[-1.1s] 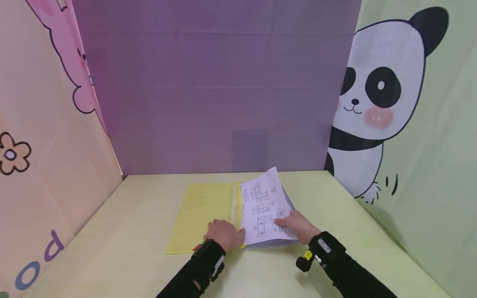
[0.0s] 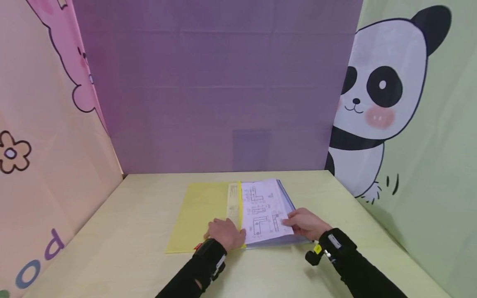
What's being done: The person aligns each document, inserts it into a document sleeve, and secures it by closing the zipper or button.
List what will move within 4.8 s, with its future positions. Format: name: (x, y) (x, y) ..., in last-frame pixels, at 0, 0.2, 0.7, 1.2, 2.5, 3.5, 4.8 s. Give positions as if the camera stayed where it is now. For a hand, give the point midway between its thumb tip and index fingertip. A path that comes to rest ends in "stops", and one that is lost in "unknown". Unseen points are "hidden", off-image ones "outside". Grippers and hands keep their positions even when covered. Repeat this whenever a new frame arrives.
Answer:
white printed diagram sheet: (259, 210) (257, 210) (250, 210) (248, 211) (242, 211) (237, 212) (225, 211)
right hand: (282, 221) (280, 222) (273, 221) (275, 223) (270, 223) (266, 223) (255, 225)

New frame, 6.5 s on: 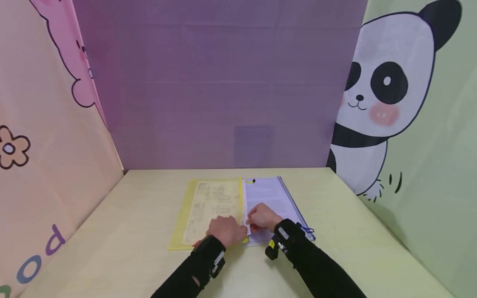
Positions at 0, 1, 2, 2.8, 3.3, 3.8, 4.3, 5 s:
white printed diagram sheet: (218, 209) (213, 210) (214, 209) (226, 209) (233, 211) stops
yellow zippered document sleeve: (211, 212) (210, 212) (212, 210) (226, 210) (233, 212) stops
left hand: (239, 229) (240, 225) (240, 228) (236, 238) (233, 241) stops
right hand: (248, 222) (247, 223) (252, 223) (288, 208) (289, 213) (295, 210) (291, 211) (290, 214)

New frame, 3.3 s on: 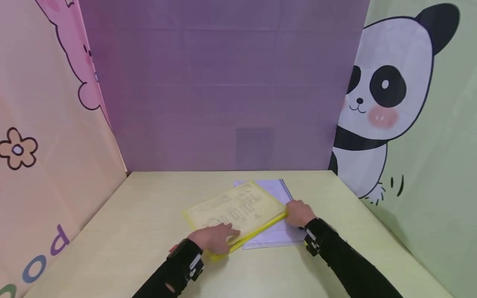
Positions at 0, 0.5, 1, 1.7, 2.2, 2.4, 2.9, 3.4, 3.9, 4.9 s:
right hand: (291, 215) (297, 213) (293, 213) (292, 216) (283, 221) (282, 221) (282, 221) (276, 225) (275, 223) (264, 229)

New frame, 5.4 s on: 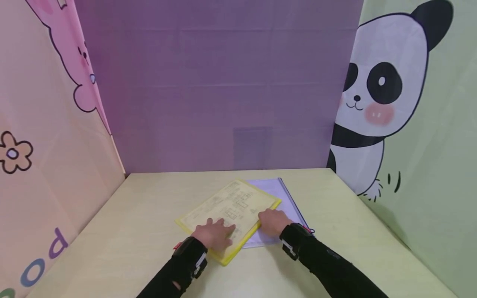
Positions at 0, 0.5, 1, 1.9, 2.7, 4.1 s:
right hand: (264, 225) (262, 224) (256, 229) (257, 224) (254, 231) (257, 236)

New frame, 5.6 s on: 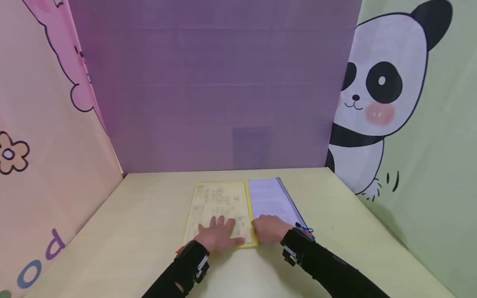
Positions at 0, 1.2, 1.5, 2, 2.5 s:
right hand: (257, 234) (258, 239) (260, 241) stops

